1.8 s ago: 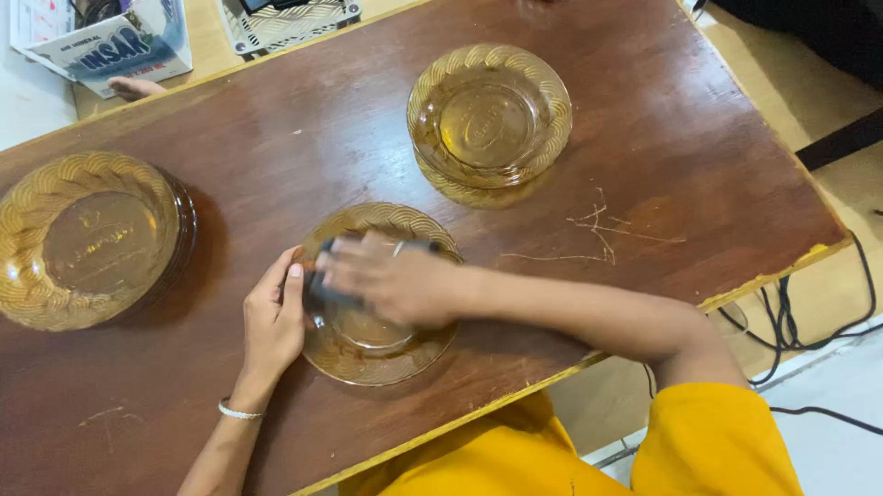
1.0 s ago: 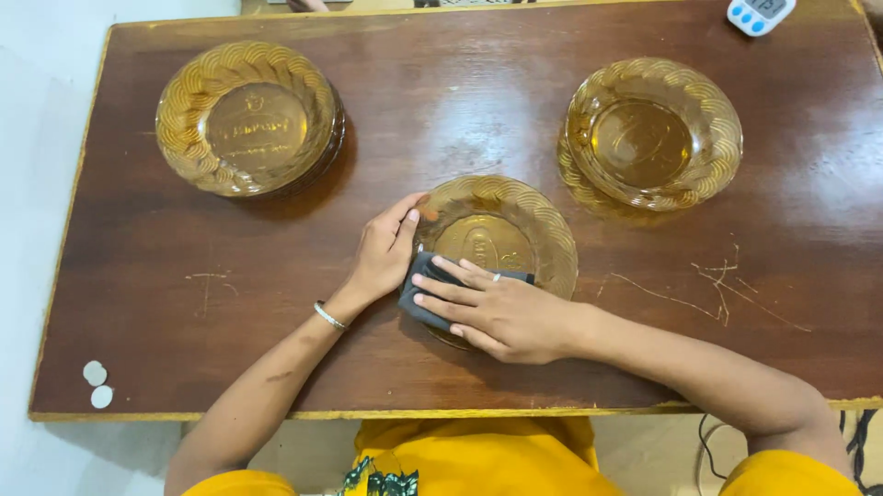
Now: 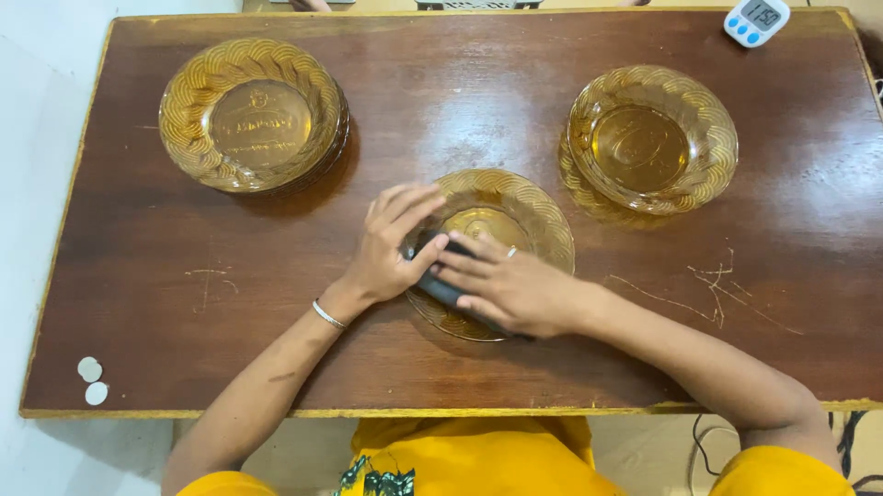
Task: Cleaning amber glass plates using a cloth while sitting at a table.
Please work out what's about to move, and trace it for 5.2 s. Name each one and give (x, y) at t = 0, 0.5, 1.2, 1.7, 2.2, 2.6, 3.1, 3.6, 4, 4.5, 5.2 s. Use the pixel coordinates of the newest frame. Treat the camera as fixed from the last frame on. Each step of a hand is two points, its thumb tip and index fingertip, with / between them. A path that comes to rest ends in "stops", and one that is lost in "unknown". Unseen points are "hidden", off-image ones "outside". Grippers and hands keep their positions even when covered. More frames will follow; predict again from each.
dark gray cloth: (453, 282) (496, 299) (482, 247) (494, 249) (504, 221) (483, 241) (483, 229) (478, 235) (454, 263) (451, 251) (513, 197)
amber glass plate: (651, 139) (651, 139) (646, 108) stops
left hand: (442, 236)/(439, 193) (482, 291)/(497, 247) (507, 279)/(495, 232) (434, 222)/(421, 197) (419, 228)/(424, 189) (425, 219)/(424, 185) (425, 224)/(425, 184) (430, 220)/(425, 190) (439, 224)/(425, 182) (452, 235)/(426, 182) (426, 210)/(428, 180)
right hand: (462, 306)/(437, 268) (547, 190)/(550, 177) (576, 175)/(583, 118) (483, 276)/(474, 219) (494, 245)/(478, 188) (471, 260)/(453, 210) (481, 252)/(463, 199) (480, 256)/(456, 214) (465, 294)/(438, 248) (483, 285)/(446, 240) (517, 231)/(502, 181)

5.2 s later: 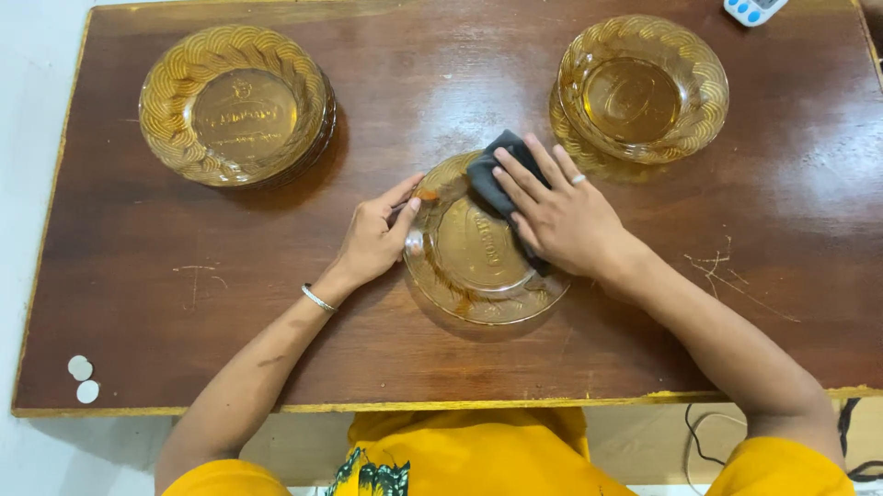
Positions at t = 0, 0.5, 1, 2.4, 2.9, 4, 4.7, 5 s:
dark gray cloth: (508, 190) (505, 201) (505, 197) (492, 272) (492, 268) (496, 299) (518, 202) (498, 305)
right hand: (512, 225)/(496, 174) (519, 240)/(495, 189) (521, 238)/(499, 191) (527, 299)/(487, 273) (524, 301)/(490, 276) (520, 328)/(486, 299) (531, 249)/(517, 221) (516, 326)/(492, 303)

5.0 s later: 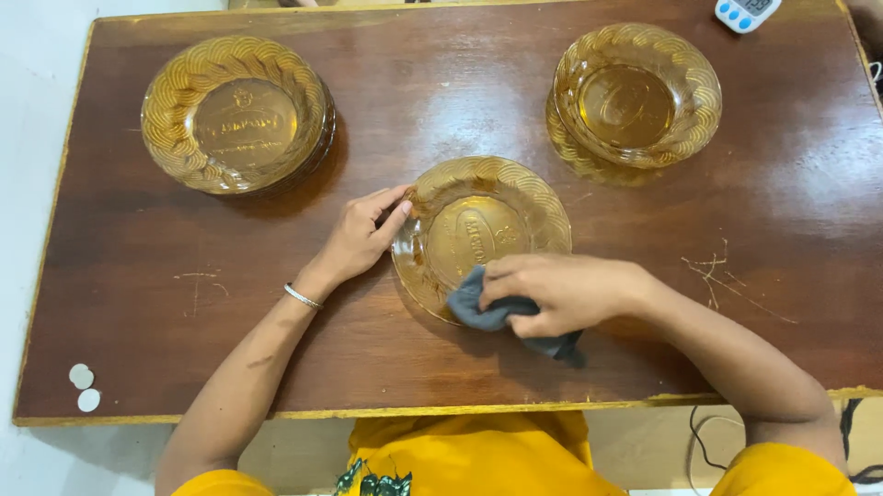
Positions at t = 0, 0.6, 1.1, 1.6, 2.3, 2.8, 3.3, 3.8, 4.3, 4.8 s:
dark gray cloth: (497, 306) (494, 308) (485, 303) (494, 296) (465, 250) (477, 243) (484, 216) (492, 205) (489, 212) (486, 219)
right hand: (514, 327)/(490, 304) (526, 323)/(496, 315) (526, 319)/(491, 304) (515, 312)/(487, 287) (506, 282)/(454, 259) (521, 270)/(469, 251) (529, 259)/(470, 225) (534, 252)/(481, 218) (535, 254)/(479, 217) (528, 256)/(474, 227)

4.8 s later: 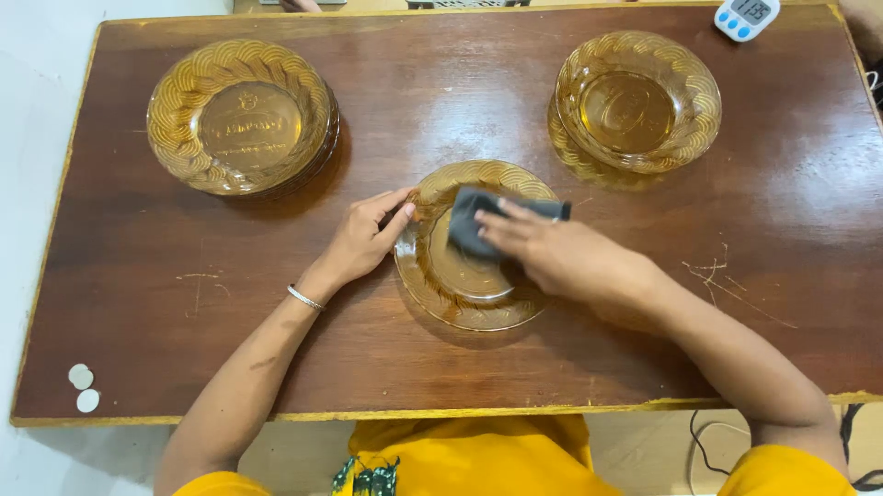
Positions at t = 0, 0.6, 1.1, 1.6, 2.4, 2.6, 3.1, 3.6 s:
dark gray cloth: (488, 222) (463, 278) (463, 278) (458, 278) (481, 240) (464, 275) (462, 271) (465, 257)
right hand: (529, 259)/(476, 229) (525, 302)/(460, 281) (528, 301)/(462, 286) (509, 305)/(454, 285) (516, 272)/(479, 241) (501, 307)/(462, 279) (497, 302)/(461, 269) (491, 295)/(462, 254)

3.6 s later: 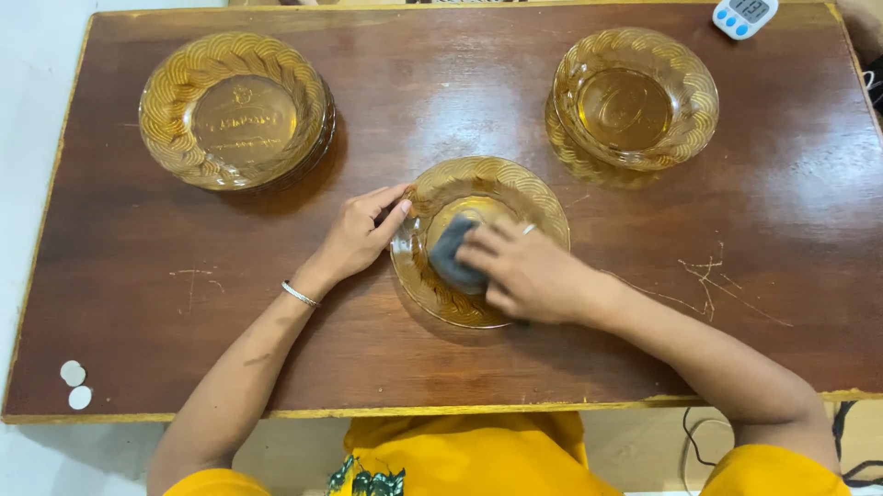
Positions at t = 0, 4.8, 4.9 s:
dark gray cloth: (464, 255) (477, 274) (476, 241)
left hand: (407, 205)/(414, 183) (707, 485)/(716, 469) (642, 427)/(652, 417)
right hand: (490, 293)/(461, 252) (502, 294)/(471, 266) (501, 275)/(476, 239)

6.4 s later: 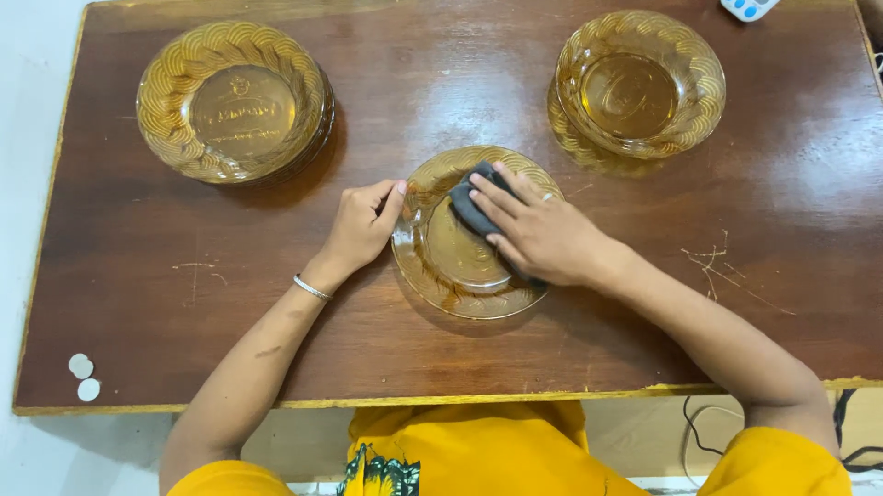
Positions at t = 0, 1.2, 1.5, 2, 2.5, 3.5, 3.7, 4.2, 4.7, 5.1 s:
dark gray cloth: (486, 209) (462, 267) (470, 245) (465, 246) (465, 248) (460, 254) (479, 224) (477, 225) (487, 205) (480, 262)
right hand: (487, 246)/(469, 196) (478, 285)/(445, 246) (481, 269)/(455, 222) (479, 271)/(455, 226) (480, 272)/(456, 228) (479, 274)/(455, 230) (488, 254)/(465, 211) (485, 256)/(463, 213) (486, 242)/(478, 185) (484, 258)/(460, 221)

